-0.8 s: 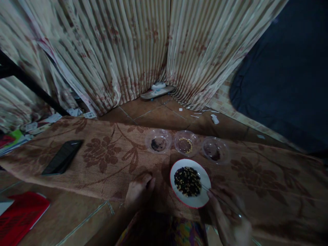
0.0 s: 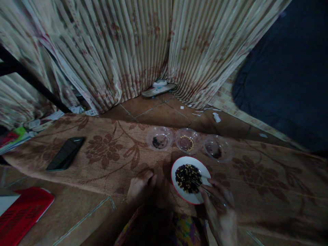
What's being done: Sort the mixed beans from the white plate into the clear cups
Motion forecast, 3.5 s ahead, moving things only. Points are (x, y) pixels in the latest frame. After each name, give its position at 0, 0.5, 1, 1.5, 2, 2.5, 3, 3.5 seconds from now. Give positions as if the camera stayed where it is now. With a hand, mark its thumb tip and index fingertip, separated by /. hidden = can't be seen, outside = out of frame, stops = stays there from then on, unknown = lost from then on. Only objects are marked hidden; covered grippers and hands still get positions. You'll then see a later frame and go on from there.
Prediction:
pair of metal chopsticks: (210, 193) (210, 194) (209, 193) (209, 193) (186, 152) (212, 178) (207, 192) (204, 191)
right hand: (202, 191)/(202, 188) (203, 192)/(202, 189) (202, 192)/(201, 188) (203, 192)/(202, 188) (183, 153)/(181, 151) (202, 177)/(202, 174) (200, 190)/(199, 186) (198, 188)/(197, 184)

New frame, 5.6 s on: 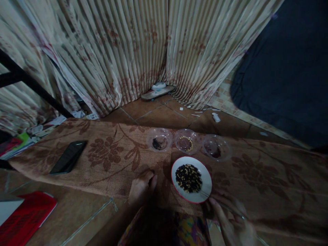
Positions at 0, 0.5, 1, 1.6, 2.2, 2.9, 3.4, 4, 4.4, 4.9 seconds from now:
pair of metal chopsticks: (220, 204) (218, 200) (216, 202) (216, 202) (216, 206) (215, 204) (227, 201) (244, 169) (224, 202) (216, 203)
right hand: (213, 202)/(211, 198) (214, 201)/(212, 196) (211, 202)/(210, 199) (209, 202)/(209, 199) (209, 204)/(208, 200) (207, 202)/(207, 200) (218, 198)/(218, 197) (237, 165)/(238, 166) (217, 198)/(216, 198) (210, 202)/(209, 199)

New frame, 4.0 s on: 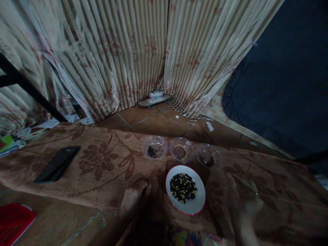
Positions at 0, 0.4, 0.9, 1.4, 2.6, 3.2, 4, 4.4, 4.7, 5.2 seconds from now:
pair of metal chopsticks: (236, 179) (218, 213) (210, 214) (208, 213) (235, 186) (219, 214) (214, 209) (217, 211) (215, 207) (214, 206)
right hand: (229, 175)/(230, 176) (211, 209)/(210, 209) (203, 213)/(203, 210) (202, 212)/(202, 210) (229, 182)/(230, 183) (212, 212)/(212, 209) (210, 210)/(209, 203) (212, 208)/(212, 203) (210, 206)/(209, 202) (208, 207)/(208, 201)

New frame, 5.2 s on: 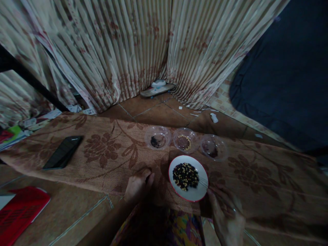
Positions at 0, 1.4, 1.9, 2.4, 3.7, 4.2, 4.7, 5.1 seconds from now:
pair of metal chopsticks: (216, 194) (224, 190) (217, 192) (216, 192) (220, 192) (216, 189) (218, 189) (200, 168)
right hand: (211, 195)/(210, 190) (217, 189)/(217, 186) (212, 192)/(212, 188) (212, 193)/(211, 188) (215, 189)/(216, 187) (211, 188)/(211, 185) (211, 187)/(211, 184) (192, 164)/(190, 162)

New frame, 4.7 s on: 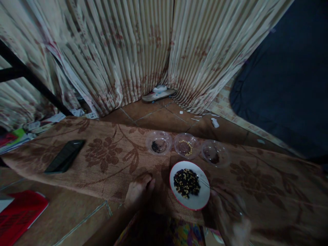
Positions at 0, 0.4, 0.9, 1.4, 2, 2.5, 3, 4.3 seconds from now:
pair of metal chopsticks: (220, 197) (201, 174) (184, 155) (237, 214) (232, 241) (237, 235) (234, 218) (202, 197)
right hand: (213, 195)/(213, 191) (194, 171)/(192, 169) (179, 153)/(178, 152) (221, 209)/(223, 206) (221, 237)/(218, 226) (229, 230)/(220, 217) (226, 213)/(220, 204) (196, 194)/(194, 190)

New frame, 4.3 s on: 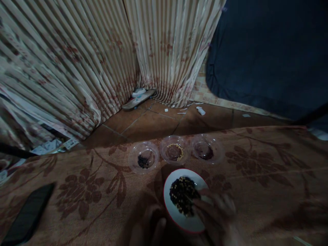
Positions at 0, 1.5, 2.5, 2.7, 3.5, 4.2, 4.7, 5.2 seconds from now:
pair of metal chopsticks: (206, 213) (238, 224) (231, 225) (229, 224) (231, 220) (226, 217) (228, 219) (226, 215)
right hand: (199, 211)/(195, 206) (236, 231)/(228, 219) (227, 229)/(222, 218) (226, 231)/(218, 218) (225, 224)/(221, 214) (224, 224)/(215, 213) (228, 228)/(217, 215) (223, 220)/(216, 211)

